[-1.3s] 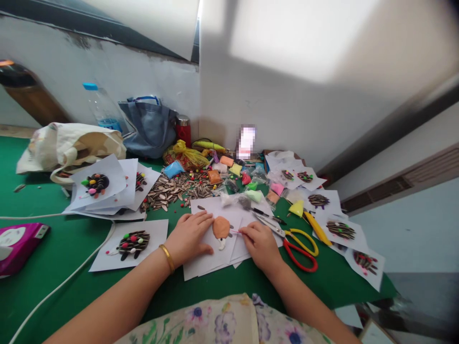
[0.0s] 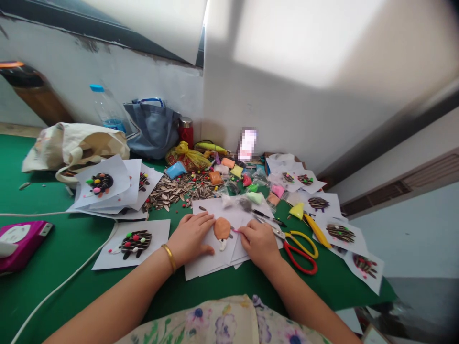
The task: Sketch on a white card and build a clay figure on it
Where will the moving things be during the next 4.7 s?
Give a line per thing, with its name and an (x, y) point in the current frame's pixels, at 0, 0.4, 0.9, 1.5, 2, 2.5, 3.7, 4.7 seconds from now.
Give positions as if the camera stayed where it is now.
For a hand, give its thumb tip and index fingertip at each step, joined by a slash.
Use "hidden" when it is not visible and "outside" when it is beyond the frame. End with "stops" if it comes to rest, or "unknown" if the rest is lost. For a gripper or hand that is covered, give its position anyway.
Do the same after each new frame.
pink clay sculpting tool: (237, 231) (238, 230) (238, 230) (238, 229) (240, 240) (238, 241) (254, 229) hidden
left hand: (214, 251)/(218, 221) (214, 251)/(219, 221) (214, 251)/(219, 221) (214, 251)/(219, 221) (215, 250)/(219, 221) (214, 251)/(218, 221) (213, 251)/(219, 221) (214, 267)/(212, 228)
right hand: (244, 232)/(239, 232) (245, 231)/(242, 232) (244, 230)/(241, 233) (245, 229)/(241, 232) (245, 240)/(241, 240) (244, 240)/(240, 242) (262, 232)/(255, 226) (241, 243)/(238, 231)

